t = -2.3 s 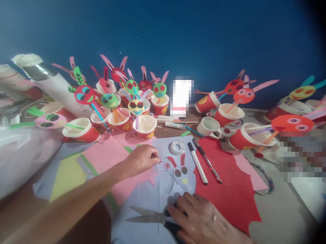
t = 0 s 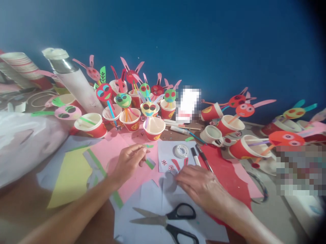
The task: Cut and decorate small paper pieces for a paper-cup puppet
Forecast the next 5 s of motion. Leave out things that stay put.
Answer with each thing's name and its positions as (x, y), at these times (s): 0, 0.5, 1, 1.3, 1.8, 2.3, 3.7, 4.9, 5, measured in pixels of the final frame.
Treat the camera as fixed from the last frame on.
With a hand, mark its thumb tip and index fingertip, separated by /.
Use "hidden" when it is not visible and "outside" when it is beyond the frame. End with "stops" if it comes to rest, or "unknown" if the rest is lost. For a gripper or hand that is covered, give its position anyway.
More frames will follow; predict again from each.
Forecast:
small round paper cutout with red pattern: (164, 163) (160, 160) (159, 161) (158, 162) (158, 164) (155, 161) (155, 165) (158, 165) (158, 165)
left hand: (146, 148)/(149, 154) (150, 154)/(151, 165) (151, 156)/(151, 167) (157, 159)/(157, 162) (156, 165)/(155, 169) (153, 160)/(152, 164) (150, 156)/(148, 165) (137, 143)/(141, 148) (137, 143)/(141, 148)
right hand: (181, 180)/(177, 185) (165, 161)/(161, 161) (167, 160)/(166, 164) (163, 160)/(162, 160) (159, 163)/(158, 162) (159, 161)/(161, 165) (159, 163)/(159, 169) (160, 144)/(170, 119) (157, 142)/(168, 115)

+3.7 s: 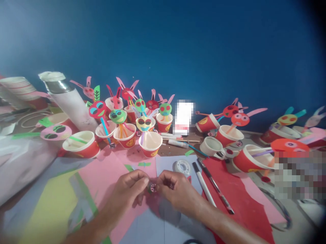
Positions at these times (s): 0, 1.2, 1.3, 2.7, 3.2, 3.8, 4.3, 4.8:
left hand: (147, 176)/(146, 189) (133, 161)/(137, 167) (133, 161)/(137, 167) (119, 175)/(123, 172) outside (155, 194)/(157, 195) (134, 199)/(135, 194) (168, 212)/(170, 217)
right hand: (158, 185)/(158, 192) (159, 161)/(167, 133) (155, 159)/(165, 128) (143, 196)/(151, 153) (179, 191)/(176, 195) (201, 166)/(196, 166) (201, 166)/(196, 166) (198, 159)/(193, 157)

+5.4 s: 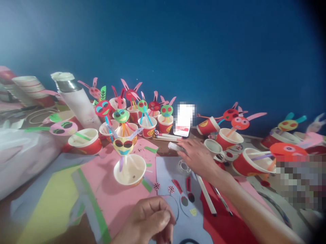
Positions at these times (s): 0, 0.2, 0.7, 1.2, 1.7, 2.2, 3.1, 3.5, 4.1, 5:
white glue stick: (176, 148) (177, 221) (176, 215) (179, 234) (215, 190) (183, 202) (176, 208) (174, 204) (174, 203) (175, 207)
translucent glue stick cap: (172, 146) (168, 226) (176, 206) (160, 233) (198, 189) (169, 198) (174, 231) stops
left hand: (172, 210)/(171, 227) (166, 190)/(176, 218) (174, 224)/(176, 210) (177, 242)/(178, 231) (171, 214)/(175, 218) (175, 225)/(173, 204) (170, 210)/(165, 208) (166, 205)/(163, 203) (168, 204)/(164, 205) (169, 205)/(166, 205)
right hand: (181, 153)/(179, 147) (187, 218)/(174, 209) (181, 214)/(179, 217) unknown

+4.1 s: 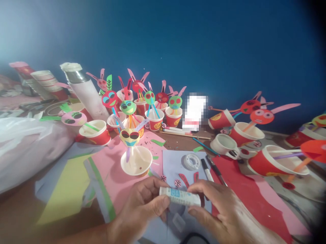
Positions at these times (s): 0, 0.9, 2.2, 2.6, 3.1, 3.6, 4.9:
white glue stick: (180, 197) (181, 201) (193, 184) (195, 188) (187, 174) (165, 183) (164, 178)
left hand: (174, 197)/(170, 197) (175, 198)/(171, 198) (167, 183)/(165, 170) (164, 179)/(157, 165) (161, 178)/(157, 169) (162, 179)/(157, 171) (163, 189)/(158, 171)
right hand: (190, 207)/(188, 198) (189, 189)/(200, 227) (194, 185)/(192, 179) (196, 190)/(193, 182) (188, 182)/(184, 172) (172, 182)/(160, 179) (165, 179)/(159, 173)

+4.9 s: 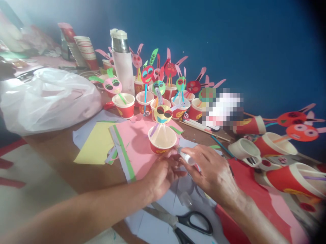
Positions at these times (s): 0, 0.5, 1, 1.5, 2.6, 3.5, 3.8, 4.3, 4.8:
red paper cup with yellow-faced puppet: (162, 140) (162, 140) (162, 140) (162, 140) (162, 140) (166, 138) (164, 139) (170, 142) (173, 144)
white glue stick: (186, 157) (191, 157) (189, 159) (188, 157) (203, 144) (209, 149) (210, 148) (207, 166) (183, 170)
left hand: (180, 166)/(179, 151) (181, 164)/(180, 152) (181, 165)/(180, 151) (181, 164)/(180, 151) (186, 167)/(191, 161) (154, 127)/(159, 131) (152, 134)/(152, 139) (161, 151)/(158, 154) (169, 155)/(160, 158)
right hand: (187, 158)/(182, 152) (191, 160)/(187, 153) (190, 161)/(185, 154) (187, 160)/(184, 154) (199, 153)/(200, 140) (207, 159)/(210, 146) (207, 159)/(211, 145) (203, 176)/(209, 162) (185, 176)/(182, 167)

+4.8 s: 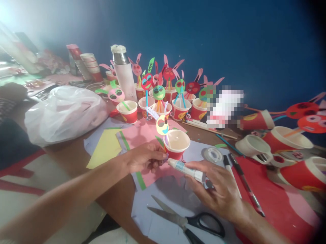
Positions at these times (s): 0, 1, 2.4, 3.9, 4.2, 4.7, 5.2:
white glue stick: (186, 170) (184, 169) (184, 167) (185, 165) (184, 163) (187, 162) (186, 165)
right hand: (189, 176)/(186, 167) (189, 173)/(184, 167) (188, 170)/(184, 165) (189, 158)/(187, 163) (188, 156)/(185, 162) (190, 155)/(188, 162) (188, 169)/(185, 164)

